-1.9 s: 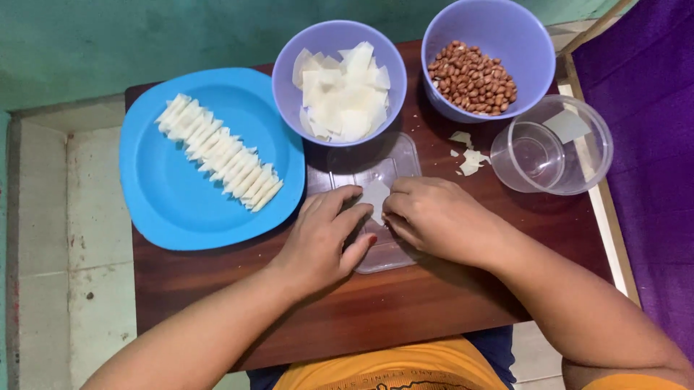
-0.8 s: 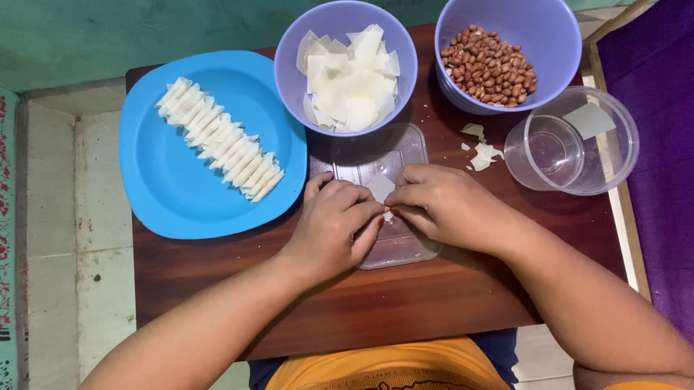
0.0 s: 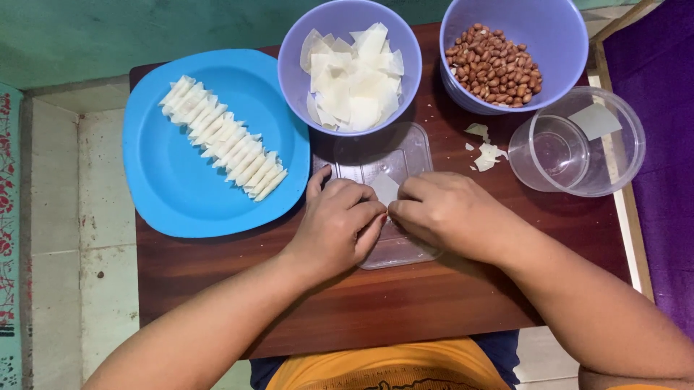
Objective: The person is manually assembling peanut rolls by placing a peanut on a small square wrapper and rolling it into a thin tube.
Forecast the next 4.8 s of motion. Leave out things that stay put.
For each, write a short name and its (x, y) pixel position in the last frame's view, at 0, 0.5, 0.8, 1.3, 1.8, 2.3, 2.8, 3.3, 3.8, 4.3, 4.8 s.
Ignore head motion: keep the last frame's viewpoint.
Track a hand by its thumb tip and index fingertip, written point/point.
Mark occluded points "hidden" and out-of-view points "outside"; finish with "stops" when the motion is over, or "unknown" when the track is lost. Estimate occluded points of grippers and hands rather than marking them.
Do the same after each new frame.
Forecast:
right hand: (398, 214)/(399, 213) (396, 214)/(401, 213) (407, 214)/(400, 209) (401, 212)/(403, 209) (398, 212)/(409, 211) (412, 206)/(406, 205) (416, 205)/(404, 206) (415, 205)/(403, 202) (401, 208)/(403, 205) (402, 206)/(404, 206) (417, 202)/(408, 205)

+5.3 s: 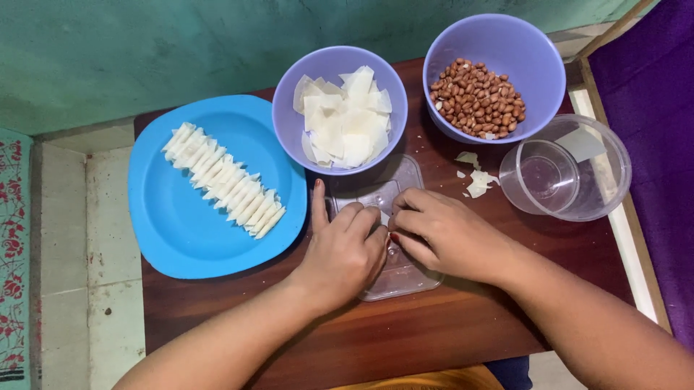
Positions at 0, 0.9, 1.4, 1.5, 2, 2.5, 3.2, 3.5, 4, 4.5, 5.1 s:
small white square wrapper / roll: (384, 220) (387, 224) (384, 222) (385, 221) (391, 223) (395, 226) (400, 235) (393, 229) (393, 233) (393, 228) (386, 229)
left hand: (385, 238)/(383, 231) (384, 232)/(383, 225) (381, 234)/(381, 229) (382, 231)/(381, 227) (383, 227)/(380, 220) (383, 233)/(387, 242) (386, 245)/(390, 250) (392, 250)/(388, 222) (382, 243)/(386, 238) (379, 247)/(381, 239) (370, 240)/(371, 236)
right hand: (401, 237)/(399, 230) (400, 234)/(400, 226) (399, 232)/(401, 227) (399, 231)/(399, 225) (405, 215)/(387, 206) (390, 243)/(391, 218) (390, 250)/(384, 235) (391, 235)/(392, 224) (388, 244)/(388, 226) (392, 236)/(387, 232) (389, 234)/(384, 231)

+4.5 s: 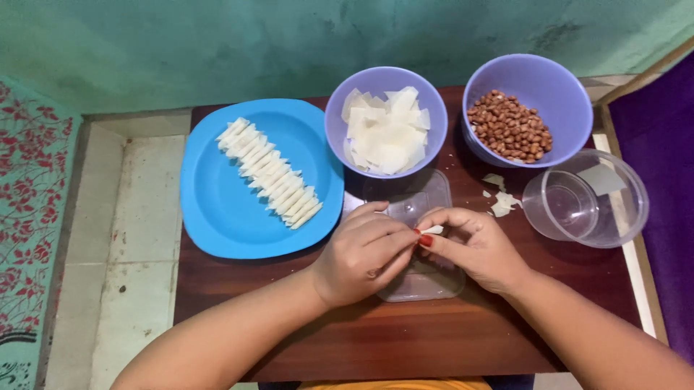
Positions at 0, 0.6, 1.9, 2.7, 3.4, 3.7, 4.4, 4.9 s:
small white square wrapper / roll: (428, 231) (422, 231) (240, 127) (240, 126) (232, 131) stops
small white square wrapper / roll: hidden hidden hidden hidden hidden hidden (385, 128) (407, 217)
left hand: (416, 244)/(419, 237) (409, 237)/(411, 234) (235, 136)/(231, 141) (232, 136)/(235, 138) (329, 118)/(334, 120) (350, 106)/(355, 109) (369, 124)/(372, 119) (398, 207)/(402, 188)
right hand: (423, 240)/(418, 236) (420, 238)/(415, 236) (417, 255)/(405, 243) (412, 254)/(402, 245) (414, 250)/(406, 248) (411, 253)/(405, 253) (416, 249)/(410, 250) (428, 243)/(419, 201)

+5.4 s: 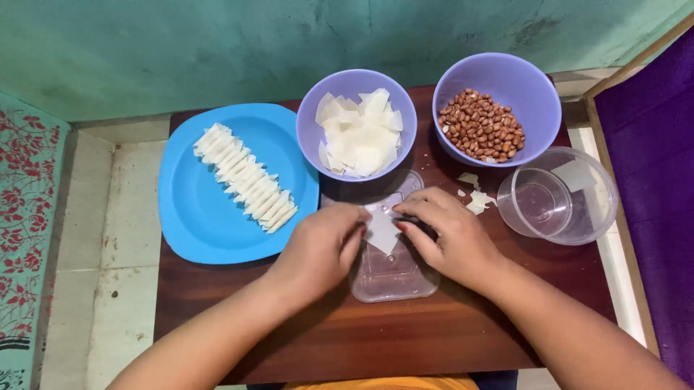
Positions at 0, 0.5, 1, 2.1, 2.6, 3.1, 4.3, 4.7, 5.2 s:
small white square wrapper / roll: (383, 232) (386, 226) (389, 224) (389, 225) (389, 226) (392, 223) stops
left hand: (366, 229)/(371, 220) (380, 266)/(379, 258) (381, 272)/(386, 255) (383, 275)/(390, 251) (382, 275)/(390, 251) (383, 273)/(393, 248) (385, 251)/(384, 236) (389, 246)/(388, 240) (388, 243)/(386, 239)
right hand: (399, 223)/(393, 209) (412, 236)/(393, 227) (507, 208)/(490, 189) (502, 119)/(479, 106) (483, 117)/(474, 119) (466, 209)/(460, 199) (395, 240)/(392, 240) stops

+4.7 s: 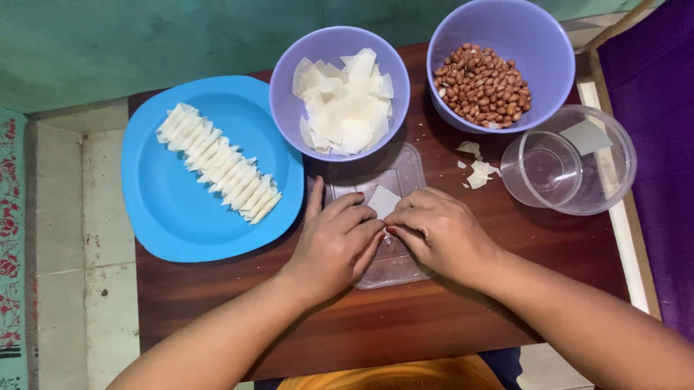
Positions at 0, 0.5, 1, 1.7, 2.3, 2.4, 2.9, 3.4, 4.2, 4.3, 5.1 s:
right hand: (390, 228)/(388, 224) (392, 227)/(390, 223) (395, 226)/(389, 223) (394, 229)/(391, 225) (393, 227)/(390, 224) (393, 227)/(390, 224) (392, 227)/(390, 223) (395, 226)/(390, 224) (413, 214)/(391, 208) (412, 215)/(392, 208) (394, 226)/(395, 220)

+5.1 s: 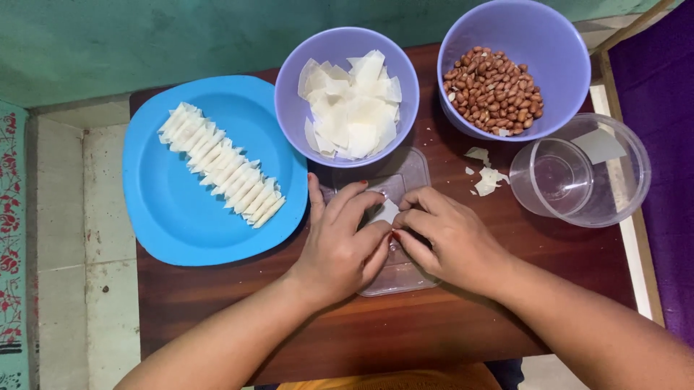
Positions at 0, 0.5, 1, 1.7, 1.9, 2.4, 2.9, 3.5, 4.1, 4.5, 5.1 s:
small white square wrapper / roll: (386, 213) (390, 217) (393, 218) (386, 213) (390, 217) (395, 221) (390, 218) (399, 219) (406, 247) (416, 247) (425, 234)
left hand: (388, 233)/(388, 226) (387, 234)/(389, 227) (388, 233)/(389, 224) (389, 227)/(389, 221) (389, 228)/(388, 221) (391, 230)/(388, 222) (388, 225)/(387, 216) (386, 227)/(385, 219) (398, 253)/(402, 254) (399, 251)/(412, 247) (411, 249)/(419, 243)
right hand: (399, 232)/(400, 226) (417, 226)/(397, 218) (420, 225)/(399, 217) (399, 226)/(404, 223) (405, 225)/(396, 216) (417, 225)/(397, 216) (402, 227)/(407, 224) (405, 239)/(394, 214) (402, 257)/(397, 236) (409, 255)/(406, 246) (403, 245)/(405, 236)

